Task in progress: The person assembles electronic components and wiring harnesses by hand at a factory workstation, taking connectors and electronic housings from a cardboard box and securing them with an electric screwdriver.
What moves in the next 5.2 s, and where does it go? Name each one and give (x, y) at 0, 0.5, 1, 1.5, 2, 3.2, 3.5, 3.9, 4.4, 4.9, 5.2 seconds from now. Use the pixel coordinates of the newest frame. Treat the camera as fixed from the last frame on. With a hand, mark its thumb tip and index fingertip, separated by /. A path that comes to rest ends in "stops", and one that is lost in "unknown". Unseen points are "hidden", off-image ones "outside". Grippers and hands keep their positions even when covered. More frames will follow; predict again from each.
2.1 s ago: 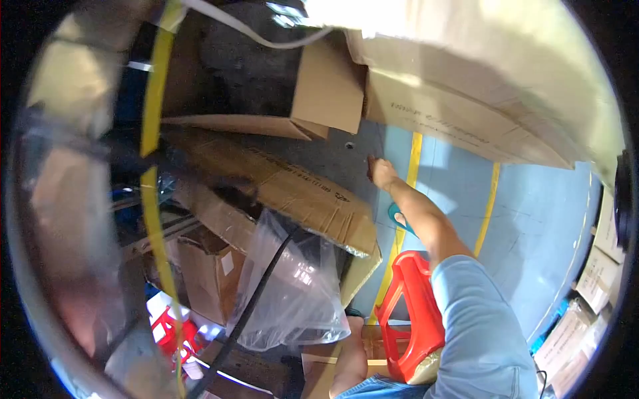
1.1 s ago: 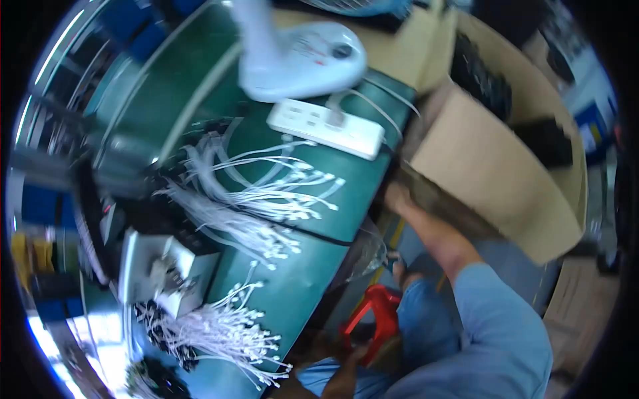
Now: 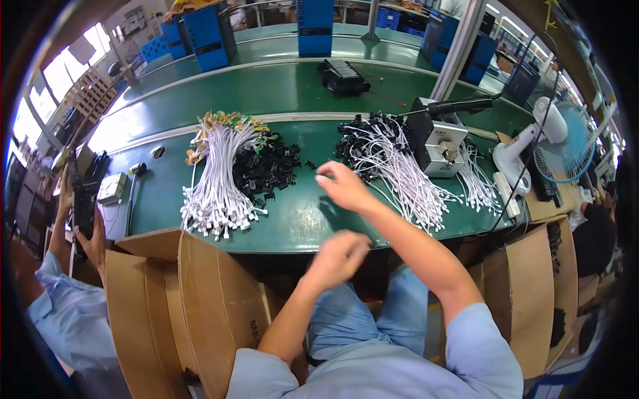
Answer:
black plastic housing with heat sink: (344, 77) (344, 77) (364, 68) (355, 70) (321, 87) (312, 115) stops
white cable with black switch: hidden hidden hidden hidden hidden hidden hidden hidden (531, 169) (366, 230) (339, 231)
small black plastic cover: hidden hidden hidden hidden hidden hidden hidden (302, 152) (324, 160) (338, 225) (301, 232)
left hand: (363, 253)/(367, 245) (320, 206)/(306, 182) (357, 99)/(359, 77) (328, 94)/(345, 75) (300, 111)/(297, 82) (285, 167)/(294, 160) (296, 164)/(306, 148) (305, 161)/(302, 144) (320, 169)/(322, 155) (347, 229)/(336, 213) (307, 236)/(287, 218)
right hand: (319, 179)/(321, 172) (315, 188)/(316, 169) (418, 240)/(400, 233) (415, 234)/(397, 227) (402, 237)/(391, 230) (479, 162)/(479, 168) (476, 167)/(477, 168) (505, 147)/(505, 148) (497, 171)/(497, 173) (387, 211)/(384, 210) (374, 215)/(369, 210)

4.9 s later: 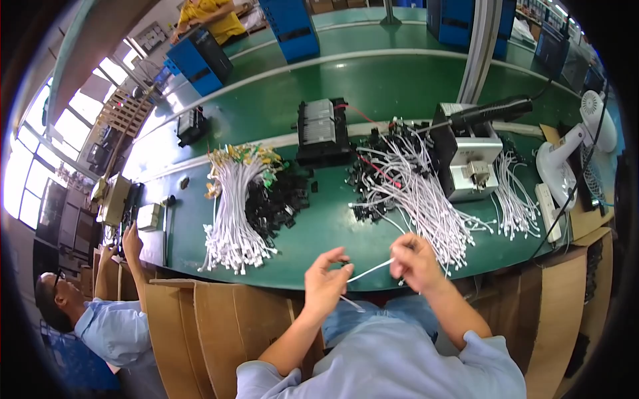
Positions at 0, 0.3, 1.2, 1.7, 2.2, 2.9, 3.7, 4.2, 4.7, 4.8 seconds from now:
white cable with black switch: (369, 270) (343, 269) (359, 256) (351, 270) (358, 281) (359, 256) (346, 253) (349, 251) (356, 253) (361, 250)
small black plastic cover: (342, 262) (309, 266) (352, 245) (356, 248) (356, 253) (357, 260) (363, 252) (363, 252) (365, 251) (368, 251)
left hand: (351, 267)/(343, 249) (314, 271)/(296, 252) (348, 252)/(348, 243) (352, 252)/(350, 242) (347, 246)/(346, 239) (355, 265)/(353, 246) (360, 261)/(358, 231) (359, 263)/(349, 222) (356, 261)/(368, 223) (355, 261)/(370, 225)
right hand: (390, 253)/(389, 251) (378, 255)/(374, 248) (378, 257)/(373, 243) (378, 260)/(374, 253) (368, 268)/(360, 261) (375, 251)/(380, 244) (384, 261)/(374, 253) (379, 263)/(372, 255) (380, 268)/(368, 257) (377, 271)/(364, 256)

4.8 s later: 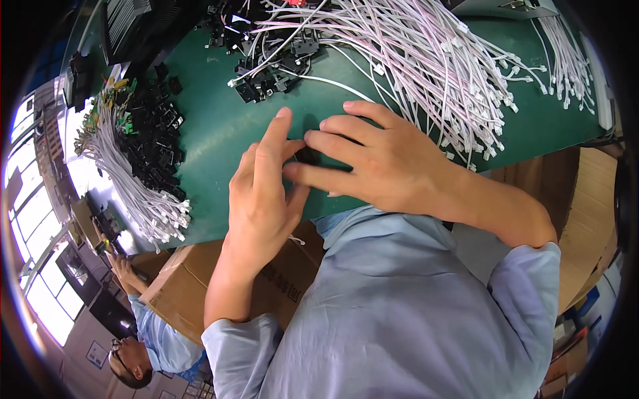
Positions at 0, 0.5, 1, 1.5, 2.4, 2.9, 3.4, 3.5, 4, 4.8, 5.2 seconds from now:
black plastic housing with heat sink: (145, 28) (145, 28) outside outside (248, 187) (305, 166) (321, 162) (329, 158) (306, 142) (274, 127) (274, 132)
white cable with black switch: (295, 160) (306, 171) (318, 189) (369, 170) (546, 343) (279, 141) hidden hidden hidden hidden hidden
small black plastic cover: (308, 155) (307, 164) (368, 157) (404, 140) hidden (281, 144) (269, 122) hidden hidden hidden hidden
left hand: (295, 175)/(286, 112) (310, 175)/(285, 150) (121, 22)/(123, 42) (123, 4)/(138, 3) (227, 267)/(131, 186) (274, 233)/(234, 202) (294, 231)/(209, 155) (295, 230)/(216, 146) (93, 128)/(92, 114) (92, 135)/(93, 122) (99, 126)/(101, 112)
right hand: (340, 181)/(303, 169) (327, 173)/(318, 143) (369, 178)/(342, 150) (402, 156)/(391, 127) unknown

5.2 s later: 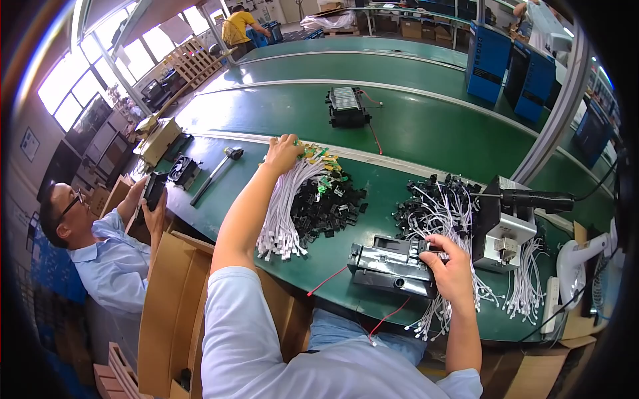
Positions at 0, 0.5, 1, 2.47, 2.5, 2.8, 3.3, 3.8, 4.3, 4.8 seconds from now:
white cable with green circuit board: hidden hidden (293, 142) (254, 153) (260, 166) (255, 159) (243, 132) (252, 162) (248, 151) (228, 143)
left hand: (293, 155)/(302, 151) (291, 148)/(295, 143) (287, 141)/(290, 136) (231, 139)/(237, 132) (237, 154)/(246, 149) (233, 135)/(236, 129) (186, 93)/(188, 84) (227, 132)/(231, 122) (216, 115)/(218, 106) (216, 120)/(221, 115)

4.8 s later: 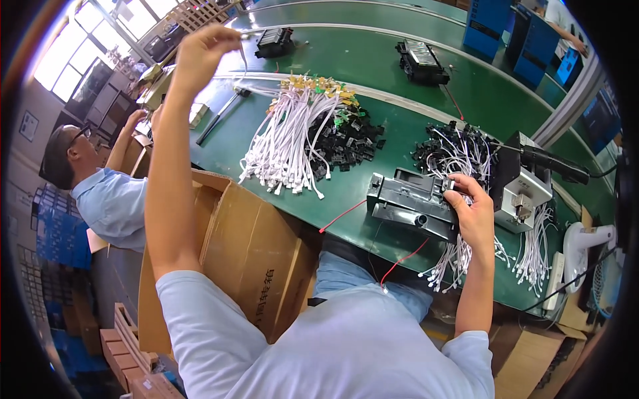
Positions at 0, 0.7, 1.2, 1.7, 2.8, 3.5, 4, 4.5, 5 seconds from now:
black plastic housing with heat sink: (412, 204) (413, 204) (415, 208) (411, 207) (411, 207) (411, 205) (412, 201) (427, 218) (430, 218)
white cable with green circuit board: (245, 66) (274, 77) hidden hidden hidden (311, 88) (228, 19) (418, 250) (427, 248)
left hand: (233, 43)/(239, 38) (257, 47)/(261, 40) (290, 150)/(285, 136) (290, 166)/(293, 159) (268, 137)/(260, 118) (314, 73)/(309, 70) (146, 22)/outside (424, 193)/(432, 186) (419, 202)/(434, 193)

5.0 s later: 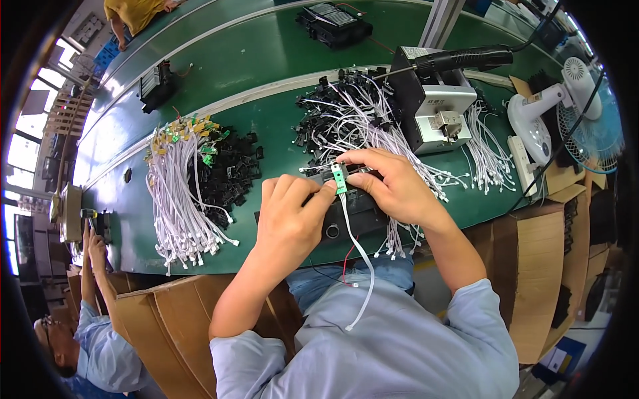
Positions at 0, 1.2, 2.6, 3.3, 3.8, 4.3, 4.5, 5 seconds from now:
black plastic housing with heat sink: (344, 212) (353, 197) (344, 195) (346, 198) (349, 203) (350, 195) (349, 191) (301, 132)
black electric screwdriver: (462, 59) (533, 81) (350, 48) (380, 54) (410, 60) (474, 38) (475, 60) (495, 59)
white cable with green circuit board: (359, 247) (352, 244) (364, 249) (367, 247) (370, 252) (363, 250) (360, 249) (246, 189)
left hand: (322, 204)/(332, 186) (311, 193)/(321, 177) (320, 193)/(332, 174) (325, 195)/(332, 176) (332, 200)/(333, 184) (325, 185)/(311, 139) (330, 218)/(309, 133) (266, 186)/outside
right hand: (355, 177)/(344, 158) (569, 89)/(523, 49) unknown

